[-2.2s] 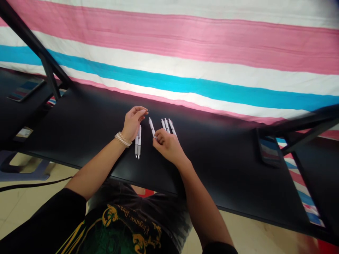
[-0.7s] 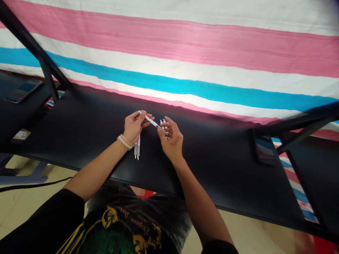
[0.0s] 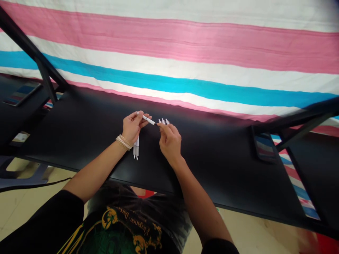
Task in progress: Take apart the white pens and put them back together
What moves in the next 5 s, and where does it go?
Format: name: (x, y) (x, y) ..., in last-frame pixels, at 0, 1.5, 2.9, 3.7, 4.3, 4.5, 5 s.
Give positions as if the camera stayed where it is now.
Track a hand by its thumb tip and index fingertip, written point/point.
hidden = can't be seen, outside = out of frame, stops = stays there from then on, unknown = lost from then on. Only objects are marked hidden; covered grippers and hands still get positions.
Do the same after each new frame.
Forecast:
white pen with gray grip: (138, 145) (138, 145) (138, 145) (149, 127) (151, 123) (151, 121) (151, 120)
white pen with gray grip: (150, 121) (145, 126) (158, 123) stops
left hand: (144, 110)/(143, 114) (137, 106)/(141, 110) (127, 103)/(139, 105) (142, 110)/(143, 109) stops
right hand: (162, 128)/(157, 123) (163, 126)/(167, 120) (157, 139)/(153, 139) (152, 138)/(154, 137) (158, 128)/(154, 131) (156, 128)/(158, 121) (160, 127)/(158, 123)

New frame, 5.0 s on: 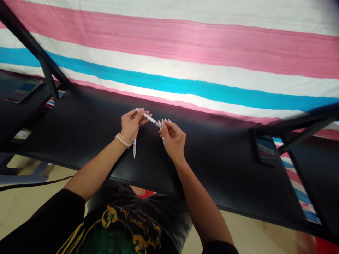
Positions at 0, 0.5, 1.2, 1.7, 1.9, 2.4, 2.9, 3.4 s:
white pen with gray grip: (153, 121) (154, 123) (142, 113) (155, 123) stops
left hand: (144, 109)/(145, 111) (147, 110)/(147, 112) (137, 106)/(137, 108) (147, 112)/(147, 114) stops
right hand: (161, 128)/(159, 124) (159, 128)/(158, 122) (171, 125)/(167, 122) (161, 130)/(161, 122) (163, 130)/(161, 124) (162, 129)/(166, 121) (161, 128)/(164, 122) (159, 131)/(158, 125)

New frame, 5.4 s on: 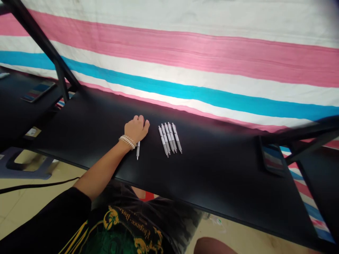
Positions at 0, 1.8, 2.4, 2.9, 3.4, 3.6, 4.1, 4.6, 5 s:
white pen with gray grip: (138, 147) (155, 139) (154, 126) (158, 127) (158, 126) (158, 126) (157, 126) (151, 120) (161, 128)
left hand: (147, 120)/(143, 121) (152, 121)/(156, 120) (149, 114)/(152, 114) (152, 116)/(153, 118) (149, 114)/(150, 116) (148, 115)/(149, 117) (146, 116)/(147, 117) (143, 111)/(145, 113) (151, 117)/(152, 118)

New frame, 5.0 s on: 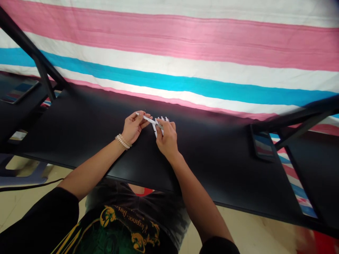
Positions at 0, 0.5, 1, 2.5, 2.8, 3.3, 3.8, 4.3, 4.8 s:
white pen with gray grip: (151, 121) (151, 120) (150, 123) (141, 128) (151, 131) (151, 137) (138, 147) (132, 146) (132, 146)
white pen with gray grip: (155, 131) (155, 131) (155, 131) (155, 131) (155, 131) (156, 135) (139, 146) (135, 144) (135, 144)
white pen with gray grip: (156, 120) (156, 120) (156, 120) (156, 120) (156, 120) (157, 128) (141, 145) (138, 142) (138, 142)
white pen with gray grip: (159, 119) (159, 119) (159, 119) (159, 119) (159, 119) (161, 127) (144, 144) (142, 141) (142, 141)
white pen with gray grip: (163, 119) (163, 119) (163, 119) (163, 119) (163, 119) (164, 126) (147, 142) (145, 140) (145, 140)
white pen with gray grip: (167, 119) (167, 119) (167, 119) (167, 119) (167, 119) (167, 124) (146, 136) (143, 140) (155, 137)
left hand: (143, 111)/(144, 113) (141, 109)/(142, 112) (142, 110)/(143, 113) (135, 107)/(141, 116) (139, 108)/(150, 115) (146, 118)/(146, 115) (150, 124)/(152, 121) (148, 123)/(148, 122) (144, 115)/(141, 112)
right hand: (159, 127)/(155, 120) (159, 127)/(161, 116) (162, 125)/(163, 120) (147, 139)/(146, 133) (152, 141)/(149, 141) (157, 130)/(167, 119) (149, 136)/(153, 128) (150, 139)/(150, 131) (156, 136)/(155, 134)

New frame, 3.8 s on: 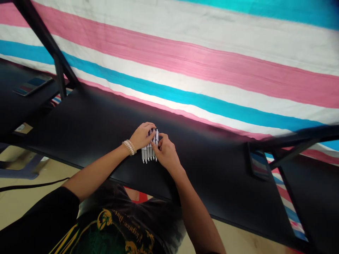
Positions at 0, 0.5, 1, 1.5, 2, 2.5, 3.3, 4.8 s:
white pen with gray grip: (156, 143) (154, 147) (165, 145) (168, 141) (164, 134) (163, 129) (163, 129) (166, 131)
left hand: (155, 131)/(157, 129) (153, 130)/(154, 129) (151, 123)/(148, 119) (151, 123)/(149, 120) (156, 123)/(156, 125) (149, 118)/(149, 120) (148, 117)/(148, 119) (151, 119)/(150, 121)
right hand: (153, 143)/(157, 135) (154, 146)/(154, 138) (159, 143)/(159, 141) (163, 139)/(162, 136) (159, 137)/(159, 133) (163, 135)/(161, 130) (162, 135)/(160, 134) (165, 137)/(162, 130)

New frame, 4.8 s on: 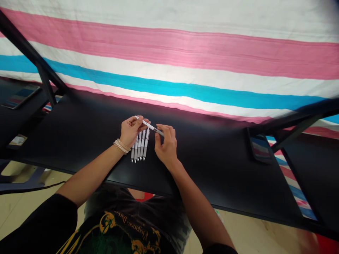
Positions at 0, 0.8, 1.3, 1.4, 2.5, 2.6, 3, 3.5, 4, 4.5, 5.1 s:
white pen with gray grip: (146, 145) (146, 145) (146, 145) (146, 145) (146, 145) (146, 145) (146, 145) (146, 145) (155, 140) (150, 130) (150, 126)
white pen with gray grip: (150, 127) (151, 127) (150, 128) (150, 127) (129, 126) (128, 125) (141, 131) (165, 133) (184, 144) stops
left hand: (142, 116)/(143, 118) (142, 116)/(142, 118) (142, 116)/(142, 119) (142, 116)/(142, 119) (129, 113)/(132, 118) (128, 113)/(132, 118) (136, 115)/(144, 120) (136, 115)/(147, 114) (143, 118)/(144, 120) (144, 117)/(145, 118) (141, 114)/(141, 117)
right hand: (159, 133)/(155, 126) (157, 132)/(162, 125) (159, 131)/(163, 126) (158, 132)/(162, 127) (152, 135)/(155, 131) (152, 135)/(155, 130) (146, 143)/(147, 129) (163, 141)/(156, 127) (153, 146)/(153, 146) (156, 134)/(153, 131) (158, 132)/(156, 126)

